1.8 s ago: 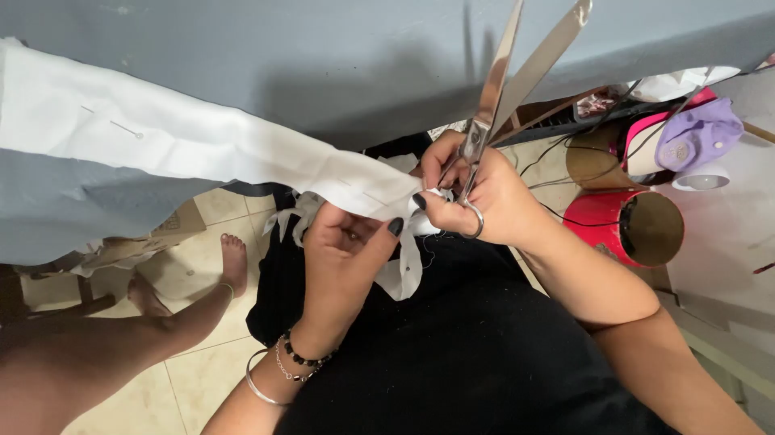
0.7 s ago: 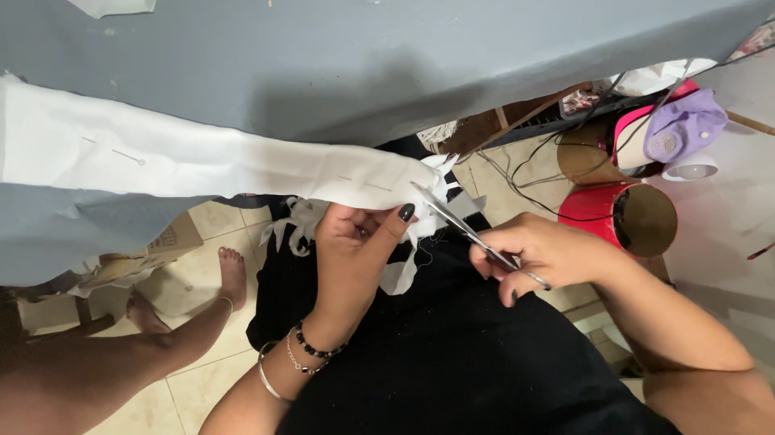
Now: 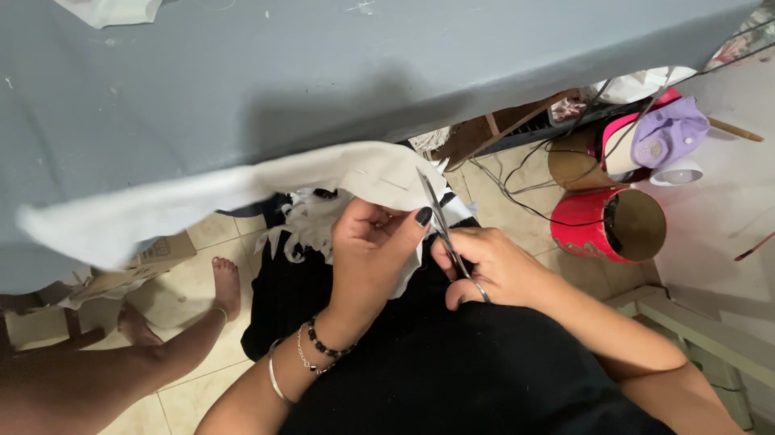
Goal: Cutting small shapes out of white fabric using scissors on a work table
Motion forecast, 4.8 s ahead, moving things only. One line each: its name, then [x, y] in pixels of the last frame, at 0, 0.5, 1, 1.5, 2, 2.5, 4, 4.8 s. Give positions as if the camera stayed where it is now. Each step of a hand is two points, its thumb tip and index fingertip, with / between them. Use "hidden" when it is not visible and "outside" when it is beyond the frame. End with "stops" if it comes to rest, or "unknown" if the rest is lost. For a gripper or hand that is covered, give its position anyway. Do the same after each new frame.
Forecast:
long white fabric strip: [242, 185] [395, 174] [388, 179] [383, 188] [379, 189] [377, 192] [359, 197] [358, 201]
metal straight pin: [383, 179] [392, 170] [381, 197] [382, 197] [372, 203] [370, 203] [368, 211] [369, 214]
left hand: [422, 213]/[407, 208] [425, 198]/[415, 188] [430, 197]/[389, 151] [425, 207]/[353, 152] [422, 210]/[349, 155] [420, 215]/[348, 156] [407, 215]/[357, 161] [404, 220]/[376, 161]
right hand: [447, 311]/[446, 270] [467, 308]/[452, 267] [460, 309]/[444, 261] [453, 313]/[444, 264] [448, 309]/[444, 266] [451, 308]/[451, 269] [449, 313]/[450, 270] [465, 303]/[456, 266]

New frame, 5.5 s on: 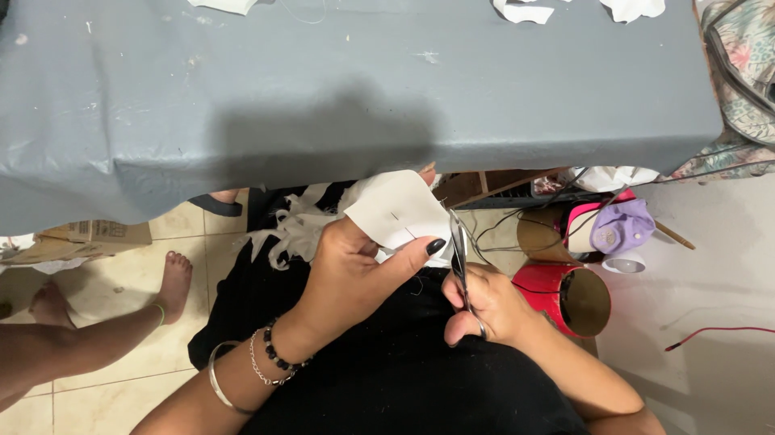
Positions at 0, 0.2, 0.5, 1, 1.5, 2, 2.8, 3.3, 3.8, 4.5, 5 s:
large metal scissors: [458, 254] [458, 256] [457, 256] [451, 258] [444, 262] [447, 273] [445, 268] [449, 269] [445, 272] [434, 258] [438, 253]
long white fabric strip: [397, 210] [398, 212] [403, 212] [402, 214] [400, 215] [404, 218] [407, 219] [409, 220] [407, 223] [389, 225] [387, 227]
metal straight pin: [404, 227] [405, 228] [407, 227] [404, 234] [396, 237] [396, 238] [396, 244] [393, 246] [385, 250] [378, 241] [378, 241]
left hand: [429, 242]/[430, 185] [426, 246]/[431, 185] [424, 248]/[437, 188] [411, 262]/[437, 188] [396, 260]/[385, 254] [394, 264]/[424, 218] [393, 271]/[370, 255] [388, 270]/[368, 253] [373, 271]/[369, 253] [384, 253]/[370, 246] [371, 254]/[369, 252]
right hand: [460, 334]/[460, 303] [457, 337]/[462, 306] [459, 338]/[458, 304] [462, 336]/[450, 298] [461, 337]/[458, 306] [474, 345]/[456, 308] [468, 340]/[464, 305] [471, 340]/[474, 304] [466, 346]/[475, 308] [457, 337]/[464, 309] [459, 331]/[464, 303]

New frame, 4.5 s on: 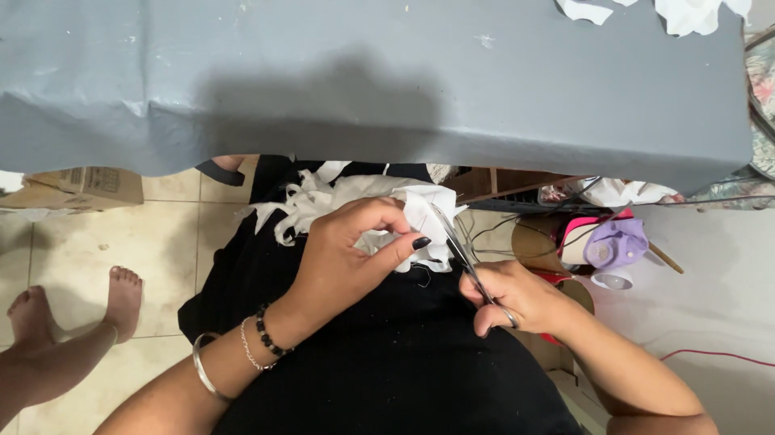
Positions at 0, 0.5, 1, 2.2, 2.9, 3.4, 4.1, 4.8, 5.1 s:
long white fabric strip: [426, 213] [424, 214] [424, 214] [427, 211] [433, 210] [437, 217] [436, 217] [429, 227] [428, 229]
metal straight pin: [419, 227] [417, 226] hidden [337, 19] stops
left hand: [422, 240]/[408, 231] [407, 240]/[405, 238] [331, 39]/[284, 67] [419, 233]/[401, 197] [414, 232]/[432, 187] [419, 245]/[440, 201] [409, 247]/[438, 198] [396, 254]/[437, 210] [395, 259]/[436, 214]

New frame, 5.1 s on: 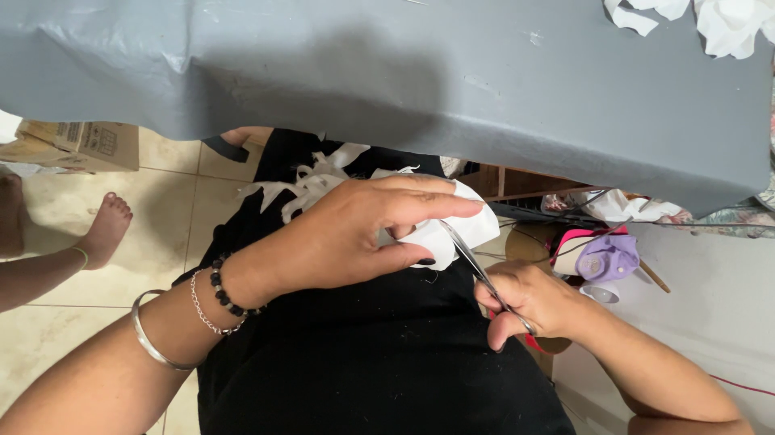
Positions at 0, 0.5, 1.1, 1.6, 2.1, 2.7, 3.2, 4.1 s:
large metal scissors: [471, 259] [469, 264] [468, 267] [467, 268] [467, 270] [548, 251] [522, 212] [697, 288]
long white fabric strip: [458, 225] [452, 234] [452, 241] [453, 242] [453, 241] [448, 198] [436, 202] [491, 208]
left hand: [424, 251]/[474, 210] [423, 256]/[477, 220] [430, 264]/[483, 231] [429, 264]/[483, 230] [430, 264]/[482, 232] [440, 222]/[426, 233] [429, 224]/[419, 167] [542, 263]/[556, 235]
right hand: [492, 342]/[501, 306] [487, 346]/[504, 309] [488, 348]/[497, 305] [484, 347]/[496, 306] [486, 346]/[498, 307] [519, 318]/[509, 293] [439, 250]/[468, 242] [596, 299]/[624, 296]

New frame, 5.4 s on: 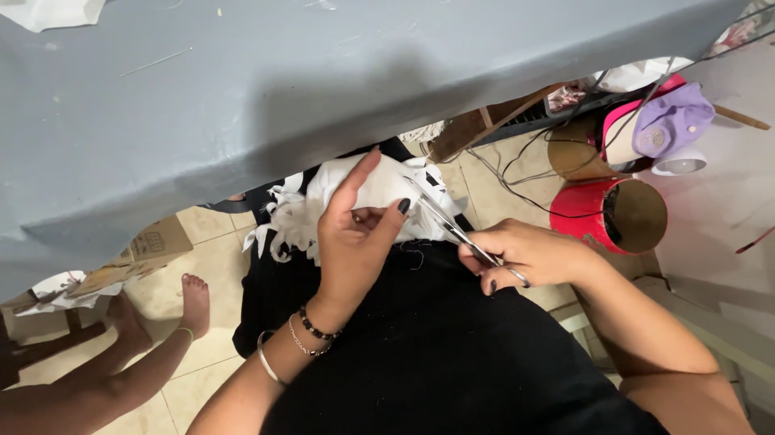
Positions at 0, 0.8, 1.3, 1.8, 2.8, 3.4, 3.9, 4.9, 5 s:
large metal scissors: [457, 231] [436, 229] [437, 228] [438, 225] [440, 223] [437, 221] [437, 218] [444, 222] [445, 221]
long white fabric strip: [379, 188] [367, 191] [365, 195] [364, 197] [352, 204] [340, 206] [339, 203] [331, 209] [330, 212]
left hand: [402, 203]/[368, 153] [404, 206]/[369, 158] [405, 209]/[369, 166] [403, 212]/[368, 167] [397, 230]/[377, 179] [386, 235]/[372, 181] [376, 241]/[367, 181] [349, 260]/[371, 197] [351, 263]/[366, 201]
right hand: [481, 297]/[480, 273] [447, 300]/[447, 265] [446, 296]/[445, 265] [445, 296]/[445, 266] [455, 311]/[452, 270] [450, 309]/[445, 264] [451, 299]/[453, 264] [458, 302]/[469, 266] [462, 304]/[470, 269]

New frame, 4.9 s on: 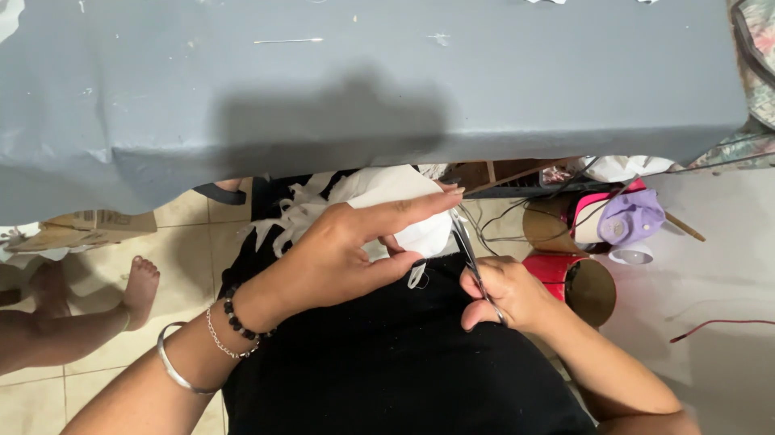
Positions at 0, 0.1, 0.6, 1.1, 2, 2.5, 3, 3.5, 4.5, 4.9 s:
long white fabric strip: [408, 204] [409, 206] [401, 203] [408, 204] [411, 210] [412, 216] [419, 230] [414, 233] [423, 223] [422, 214]
left hand: [408, 255]/[453, 200] [412, 257]/[449, 202] [421, 235]/[436, 192] [425, 244]/[452, 195] [416, 247]/[454, 194] [401, 249]/[457, 200] [406, 270]/[468, 228] [413, 266]/[456, 223] [421, 245]/[440, 193] [421, 244]/[444, 190]
right hand: [469, 324]/[480, 294] [474, 326]/[480, 297] [470, 329]/[476, 298] [472, 326]/[467, 290] [475, 328]/[481, 298] [480, 332]/[493, 302] [477, 329]/[495, 301] [483, 290]/[494, 280] [479, 315]/[493, 289] [488, 325]/[491, 291]

